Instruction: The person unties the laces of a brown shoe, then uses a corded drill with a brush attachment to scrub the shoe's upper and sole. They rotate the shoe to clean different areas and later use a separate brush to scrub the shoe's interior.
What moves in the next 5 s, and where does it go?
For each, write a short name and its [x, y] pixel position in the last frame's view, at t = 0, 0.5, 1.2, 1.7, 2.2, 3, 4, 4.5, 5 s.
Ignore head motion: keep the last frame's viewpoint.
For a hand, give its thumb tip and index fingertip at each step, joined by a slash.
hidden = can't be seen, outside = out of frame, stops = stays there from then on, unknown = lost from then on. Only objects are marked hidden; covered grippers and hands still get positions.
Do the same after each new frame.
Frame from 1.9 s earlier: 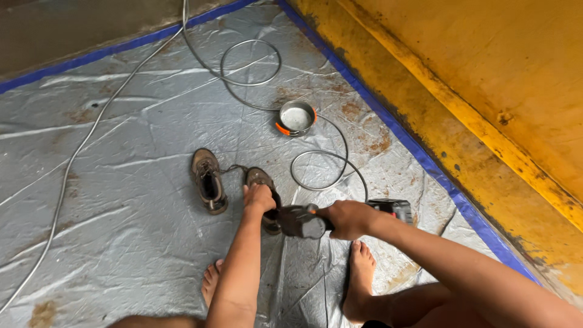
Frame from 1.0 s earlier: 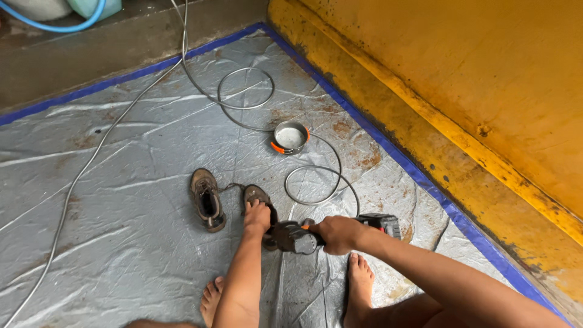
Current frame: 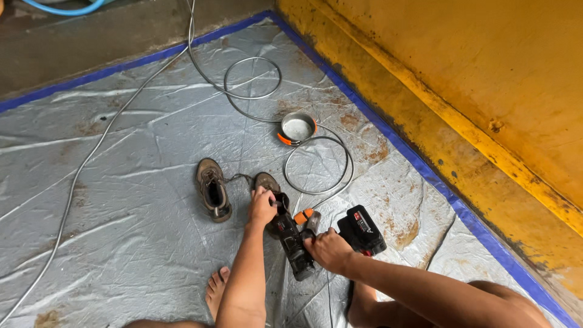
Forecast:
brown hiking shoe: [271, 200] [272, 202] [271, 205] [273, 203] [256, 172] [266, 186] [265, 171] [263, 182] [261, 193]
black drill-style power washer gun: [317, 243] [314, 242] [316, 210] [322, 210] [335, 202] [340, 206] [336, 206] [338, 219] [350, 210]
left hand: [274, 204]/[274, 202] [261, 194]/[261, 191] [268, 192]/[257, 205] [281, 197]/[270, 210] [262, 188]/[254, 187] [272, 198]/[256, 177] [267, 189]/[258, 170] [269, 187]/[250, 175] [252, 185]/[252, 182]
right hand: [315, 250]/[313, 248] [321, 250]/[312, 248] [314, 226]/[315, 215] [319, 224]/[322, 215] [332, 217]/[339, 209] [339, 224]/[347, 221] [336, 221]/[337, 208] [348, 234]/[336, 214] [348, 231]/[349, 216]

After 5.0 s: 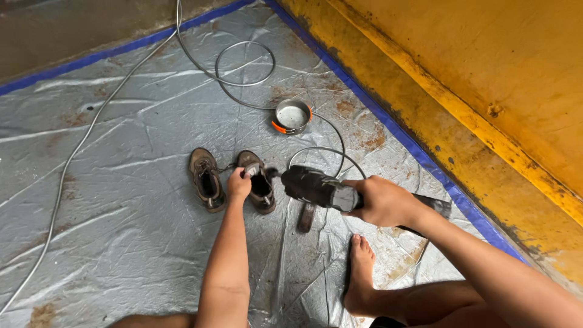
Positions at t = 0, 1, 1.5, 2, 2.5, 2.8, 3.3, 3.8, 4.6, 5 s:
brown hiking shoe: [256, 180] [254, 174] [255, 179] [260, 173] [261, 172] [263, 170] [261, 171] [260, 171] [264, 171] [266, 170]
black drill-style power washer gun: [344, 195] [363, 165] [373, 184] [378, 182] [363, 198] [359, 202] [352, 206] [354, 198] [362, 187] [362, 187]
left hand: [247, 172]/[246, 169] [279, 185]/[261, 174] [254, 185]/[261, 181] [259, 182]/[254, 179] [257, 182]/[250, 182] [258, 181]/[253, 182] [257, 181]/[251, 184] [254, 180]/[248, 177] [256, 184]/[254, 164] [259, 187]/[256, 160]
right hand: [342, 216]/[343, 201] [357, 187]/[364, 174] [375, 203]/[375, 189] [377, 201]/[379, 188] [361, 215]/[360, 202] [356, 219]/[362, 207] [351, 222]/[353, 212] [355, 210]/[352, 199] [365, 201]/[356, 187] [365, 199]/[360, 188]

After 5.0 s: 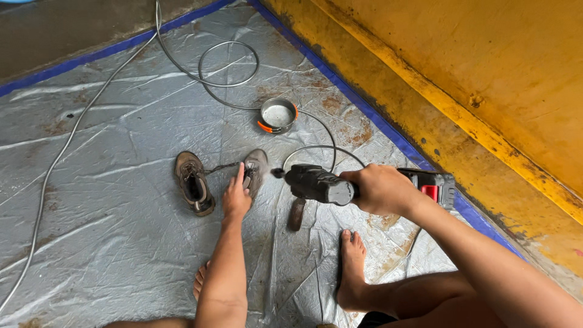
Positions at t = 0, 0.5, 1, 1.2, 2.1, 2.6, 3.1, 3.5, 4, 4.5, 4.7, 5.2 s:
black drill-style power washer gun: [347, 189] [347, 185] [352, 179] [347, 184] [352, 180] [354, 187] [350, 192] [348, 193] [347, 188] [352, 183] [352, 179] [355, 175]
left hand: [248, 191]/[243, 164] [255, 183]/[257, 157] [252, 183]/[252, 180] [255, 185]/[250, 179] [255, 181]/[251, 168] [256, 183]/[250, 181] [248, 175]/[248, 171] [248, 174]/[250, 172] [248, 180]/[250, 174] [259, 171]/[237, 157] [263, 171]/[236, 157] [248, 173]/[246, 162]
right hand: [349, 200]/[345, 190] [347, 202]/[350, 190] [348, 195]/[349, 181] [348, 198]/[349, 188] [353, 199]/[357, 187] [360, 202]/[359, 190] [350, 206]/[352, 195] [353, 204]/[346, 196] [354, 195]/[343, 184] [360, 190]/[344, 178] [362, 188]/[348, 175] [366, 182]/[346, 168]

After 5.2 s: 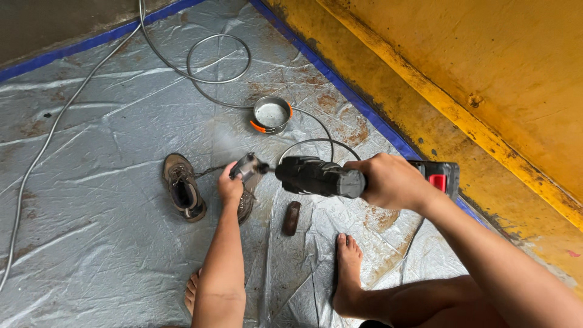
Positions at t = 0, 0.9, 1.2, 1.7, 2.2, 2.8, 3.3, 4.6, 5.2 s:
brown hiking shoe: [245, 182] [244, 189] [235, 178] [236, 177] [229, 159] [239, 179] [239, 171] [229, 179] [225, 175]
black drill-style power washer gun: [352, 181] [353, 191] [355, 184] [352, 189] [362, 170] [364, 178] [363, 178] [348, 184] [349, 188]
left hand: [240, 173]/[237, 161] [237, 178]/[221, 180] [219, 179]/[206, 192] [218, 171]/[208, 189] [224, 156]/[200, 149] [248, 190]/[248, 181] [232, 180]/[213, 181] [209, 201]/[218, 203] [207, 197]/[216, 197]
right hand: [363, 188]/[343, 173] [364, 200]/[344, 183] [361, 199]/[348, 178] [357, 203]/[352, 186] [357, 190]/[359, 172] [360, 198]/[364, 185] [362, 197]/[356, 174] [351, 197]/[349, 178] [350, 203]/[344, 178]

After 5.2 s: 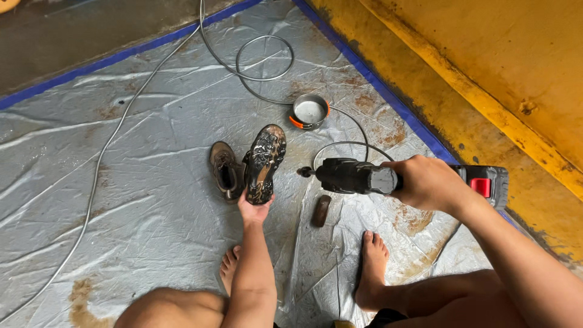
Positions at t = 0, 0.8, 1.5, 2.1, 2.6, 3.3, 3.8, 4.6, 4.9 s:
brown hiking shoe: [263, 164] [265, 164] [269, 162] [270, 169] [266, 170] [266, 170] [268, 170] [275, 167] [278, 166]
black drill-style power washer gun: [383, 179] [394, 175] [380, 191] [376, 184] [371, 179] [372, 170] [371, 169] [402, 155] [398, 153]
left hand: [246, 183]/[254, 184] [256, 168]/[242, 177] [268, 167]/[263, 177] [264, 177]/[251, 188] [282, 175]/[275, 159] [280, 172]/[277, 157] [286, 174]/[278, 159] [264, 164]/[253, 154] [268, 162]/[259, 151]
right hand: [382, 193]/[378, 170] [391, 198]/[404, 189] [378, 206]/[374, 192] [383, 197]/[374, 184] [378, 191]/[375, 182] [381, 179]/[369, 164] [376, 179]/[369, 163] [389, 176]/[406, 169] [386, 172]/[404, 167]

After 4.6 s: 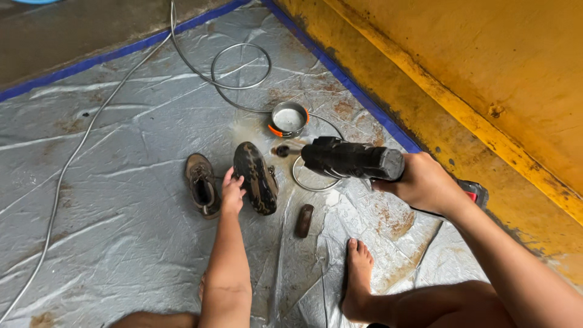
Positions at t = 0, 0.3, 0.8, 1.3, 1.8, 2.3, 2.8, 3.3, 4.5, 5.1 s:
brown hiking shoe: [255, 178] [258, 177] [260, 177] [260, 174] [260, 173] [260, 169] [259, 175] [269, 176] [269, 180] [264, 181]
black drill-style power washer gun: [381, 165] [377, 163] [374, 166] [373, 176] [375, 183] [378, 183] [373, 178] [378, 179] [334, 188] [351, 221]
left hand: [243, 175]/[232, 165] [247, 173]/[237, 162] [250, 173]/[240, 162] [250, 170]/[240, 160] [260, 174]/[239, 166] [261, 172]/[248, 178] [250, 185]/[232, 189] [264, 183]/[243, 180] [280, 201]/[265, 192] [273, 212]/[260, 192]
right hand: [369, 187]/[386, 179] [366, 183]/[383, 177] [364, 189]/[377, 175] [366, 194]/[375, 184] [370, 205]/[381, 193] [371, 202]/[385, 193] [365, 198]/[379, 188] [369, 201]/[382, 190] [320, 193]/[329, 194] [341, 235]/[344, 234]

